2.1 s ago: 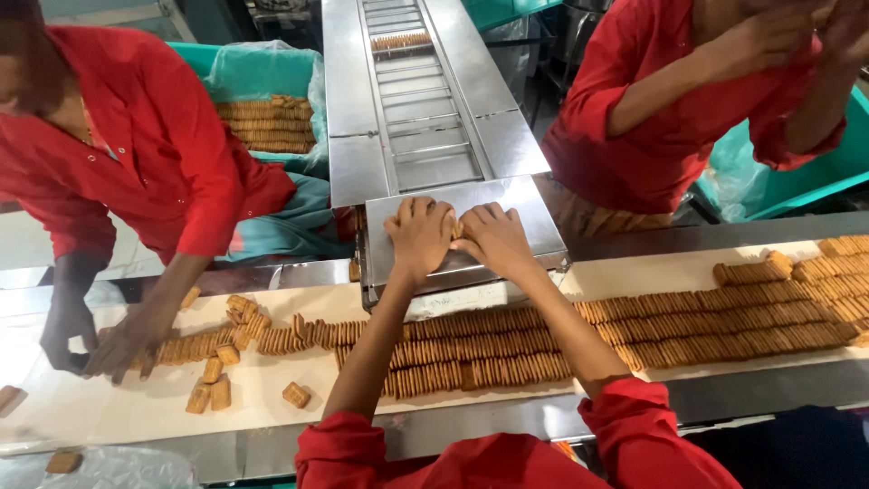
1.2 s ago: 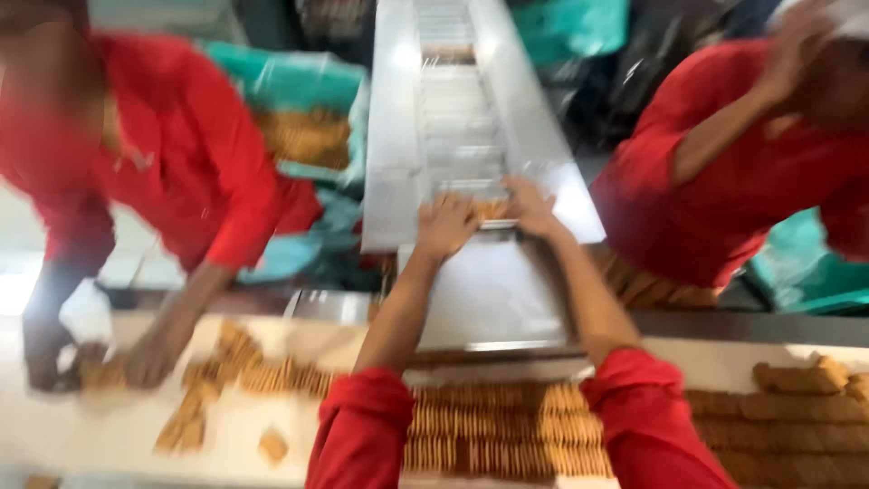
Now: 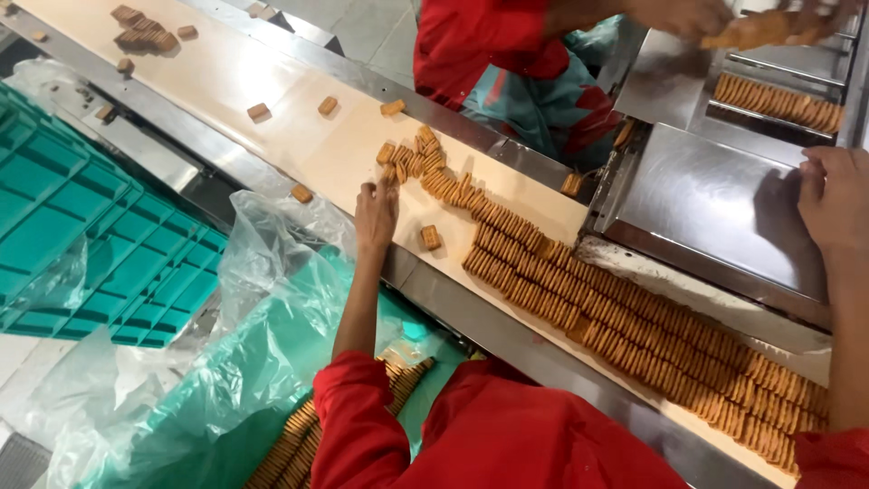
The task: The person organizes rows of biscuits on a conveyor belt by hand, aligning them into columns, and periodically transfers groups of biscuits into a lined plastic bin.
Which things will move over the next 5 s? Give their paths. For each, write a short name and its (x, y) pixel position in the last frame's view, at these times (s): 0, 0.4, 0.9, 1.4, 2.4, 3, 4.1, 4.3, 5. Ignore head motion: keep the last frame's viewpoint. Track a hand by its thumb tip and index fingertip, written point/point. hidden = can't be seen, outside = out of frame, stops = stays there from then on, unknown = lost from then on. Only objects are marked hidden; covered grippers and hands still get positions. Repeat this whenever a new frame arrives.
stack of biscuits: (519, 288) (519, 288) (519, 288) (497, 260) (437, 269) (370, 428) (358, 395) (358, 395) hidden
left hand: (395, 194)/(385, 181) (442, 246)/(435, 221) (450, 257)/(452, 228) (435, 251)/(449, 226) (429, 282)/(425, 249) (370, 455)/(348, 434) (315, 425)/(303, 416) outside (437, 245)/(436, 235)
right hand: (814, 171)/(813, 168) (810, 181)/(805, 177) (801, 189)/(799, 183) (745, 218)/(742, 225) (459, 292)/(466, 261) (401, 428)/(383, 403) (374, 363)/(365, 345) (381, 362)/(369, 339) (533, 305)/(557, 268)

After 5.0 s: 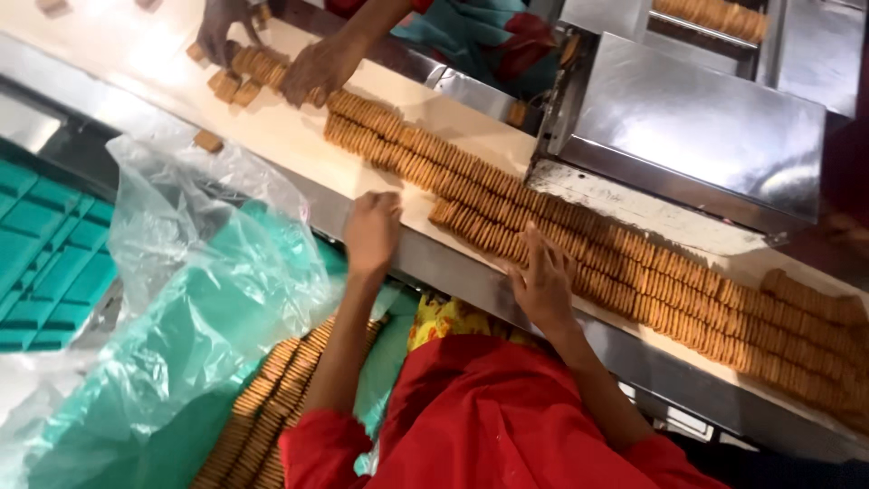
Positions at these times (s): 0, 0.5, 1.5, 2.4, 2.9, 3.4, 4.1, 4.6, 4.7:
stack of biscuits: (485, 232) (500, 233) (440, 278) (270, 425) hidden hidden hidden hidden hidden
stack of biscuits: (387, 153) (387, 153) (387, 153) (387, 153) (387, 153) (350, 153) (308, 234) (304, 394) (307, 387)
left hand: (394, 210)/(393, 199) (464, 201)/(453, 174) (423, 298)/(413, 264) (207, 468)/(175, 462) (277, 170)/(258, 113) (308, 165)/(304, 118) (311, 261)/(286, 231) (330, 411)/(297, 403) (336, 412)/(302, 403)
right hand: (507, 267)/(534, 226) (528, 275)/(559, 232) (468, 296)/(464, 257) (320, 352)/(297, 344) (393, 198)/(390, 166) (408, 200)/(412, 166) (371, 238)/(374, 212) (343, 363)/(318, 349) (339, 352)/(318, 350)

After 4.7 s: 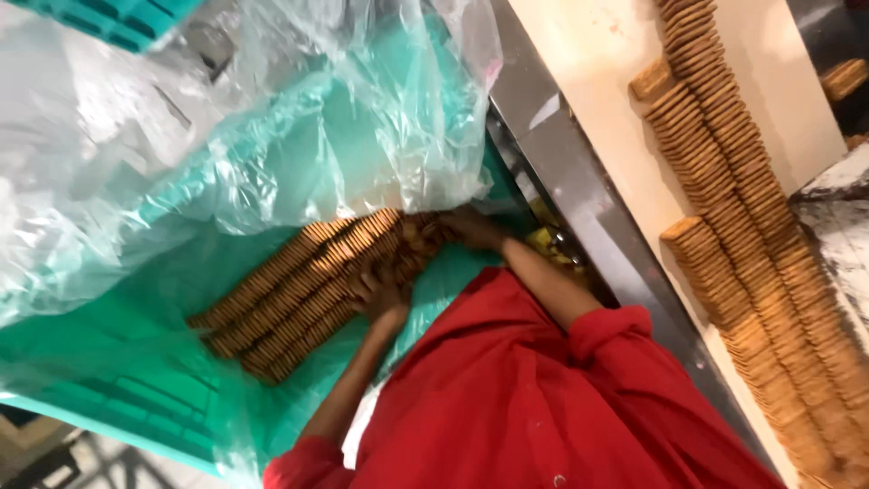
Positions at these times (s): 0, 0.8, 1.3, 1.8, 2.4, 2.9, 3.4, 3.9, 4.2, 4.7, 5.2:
stack of biscuits: (405, 255) (507, 280) hidden hidden hidden hidden hidden hidden hidden hidden hidden
stack of biscuits: (703, 261) (779, 298) (775, 320) (846, 371) outside outside outside hidden hidden hidden hidden
stack of biscuits: (675, 120) (675, 120) (675, 120) (675, 120) (675, 120) (675, 120) (675, 120) (729, 86) (695, 147) outside outside
left hand: (415, 287)/(388, 261) (663, 263)/(701, 228) (671, 275)/(736, 214) (687, 295)/(743, 257) outside outside (603, 57)/outside (696, 67)/(764, 20) (856, 83)/outside outside outside
right hand: (445, 235)/(426, 221) (716, 308)/(769, 294) (697, 312)/(755, 282) (693, 312)/(763, 278) outside outside (841, 282)/outside (705, 161)/(744, 135) (649, 137)/(661, 114) outside outside

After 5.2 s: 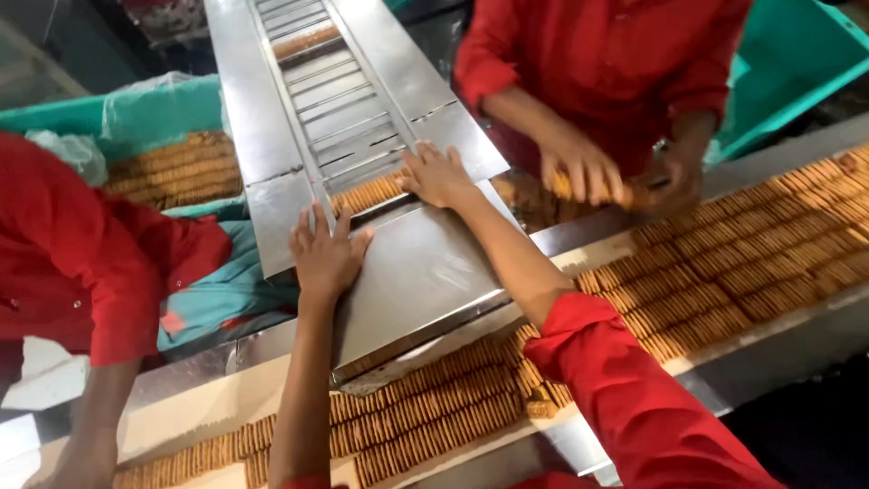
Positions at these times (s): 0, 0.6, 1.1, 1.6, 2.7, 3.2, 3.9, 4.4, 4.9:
stack of biscuits: (369, 194) (311, 192) hidden hidden hidden hidden hidden hidden hidden
stack of biscuits: (414, 447) (414, 447) (357, 474) outside (359, 226) (343, 196) (314, 143) (314, 143) hidden
stack of biscuits: hidden outside outside outside outside outside outside (218, 341) (357, 162)
left hand: (370, 231)/(345, 204) outside outside outside (309, 246)/(311, 220) outside outside (227, 353)/(192, 325) (317, 176)/(319, 165)
right hand: (401, 176)/(404, 147) (356, 337)/(357, 306) outside/(398, 460) outside/(358, 476) (393, 195)/(394, 167) (376, 365)/(371, 330) outside (268, 336)/(241, 293) (373, 177)/(365, 138)

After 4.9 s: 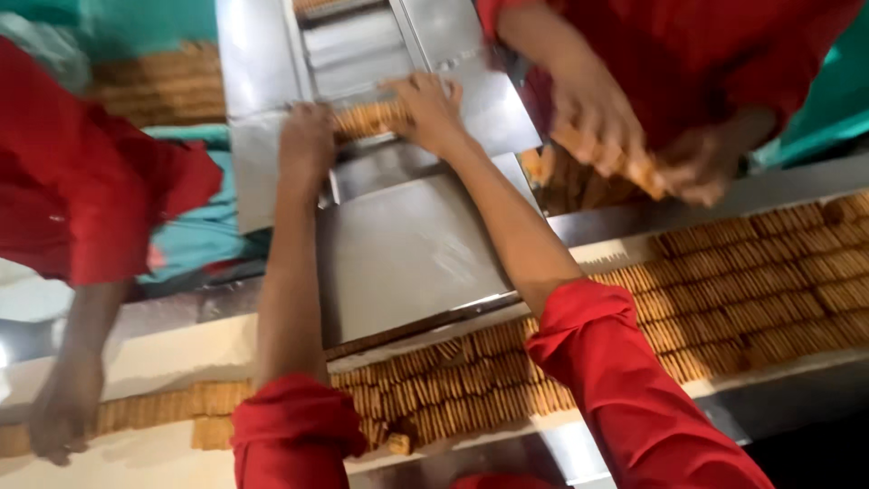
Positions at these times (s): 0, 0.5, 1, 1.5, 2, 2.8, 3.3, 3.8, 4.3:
stack of biscuits: hidden (355, 424) (323, 422) (319, 422) (321, 416) (319, 420) (297, 446) (397, 254) (371, 169)
left hand: (327, 127)/(330, 114) (214, 230)/(221, 204) (269, 437)/(260, 425) (243, 431)/(216, 411) (238, 428)/(209, 392) (292, 453)/(268, 425) (305, 462)/(283, 422) (399, 284)/(376, 236) (386, 203)/(376, 178)
right hand: (388, 135)/(382, 89) (356, 231)/(346, 205) (344, 437)/(344, 411) (337, 455)/(328, 418) (362, 461)/(350, 438) (346, 441)/(341, 390) (319, 457)/(295, 425) (402, 280)/(391, 230) (403, 153)/(399, 144)

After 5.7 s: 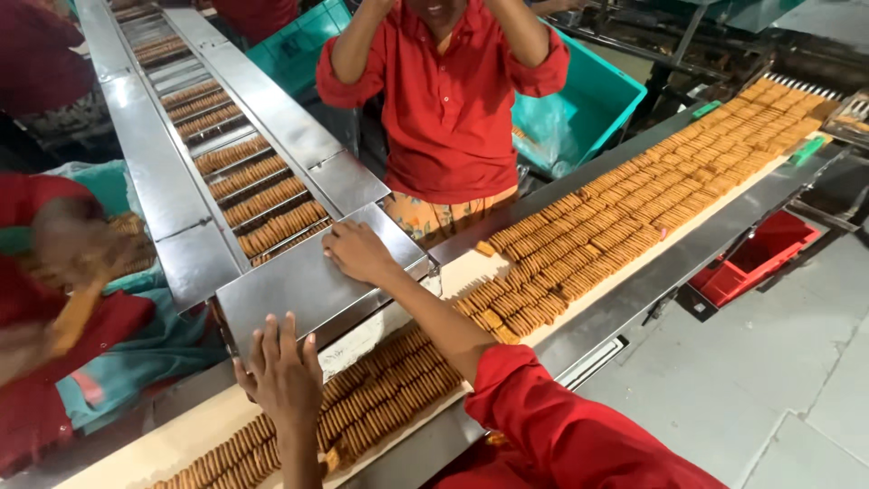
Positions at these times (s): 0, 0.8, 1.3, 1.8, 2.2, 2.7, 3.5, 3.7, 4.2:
left hand: (309, 339)/(287, 317) (317, 354)/(282, 333) (338, 416)/(325, 393) outside outside outside outside outside outside
right hand: (327, 253)/(330, 248) (327, 266)/(327, 260) (346, 254)/(342, 260) outside outside outside outside outside outside

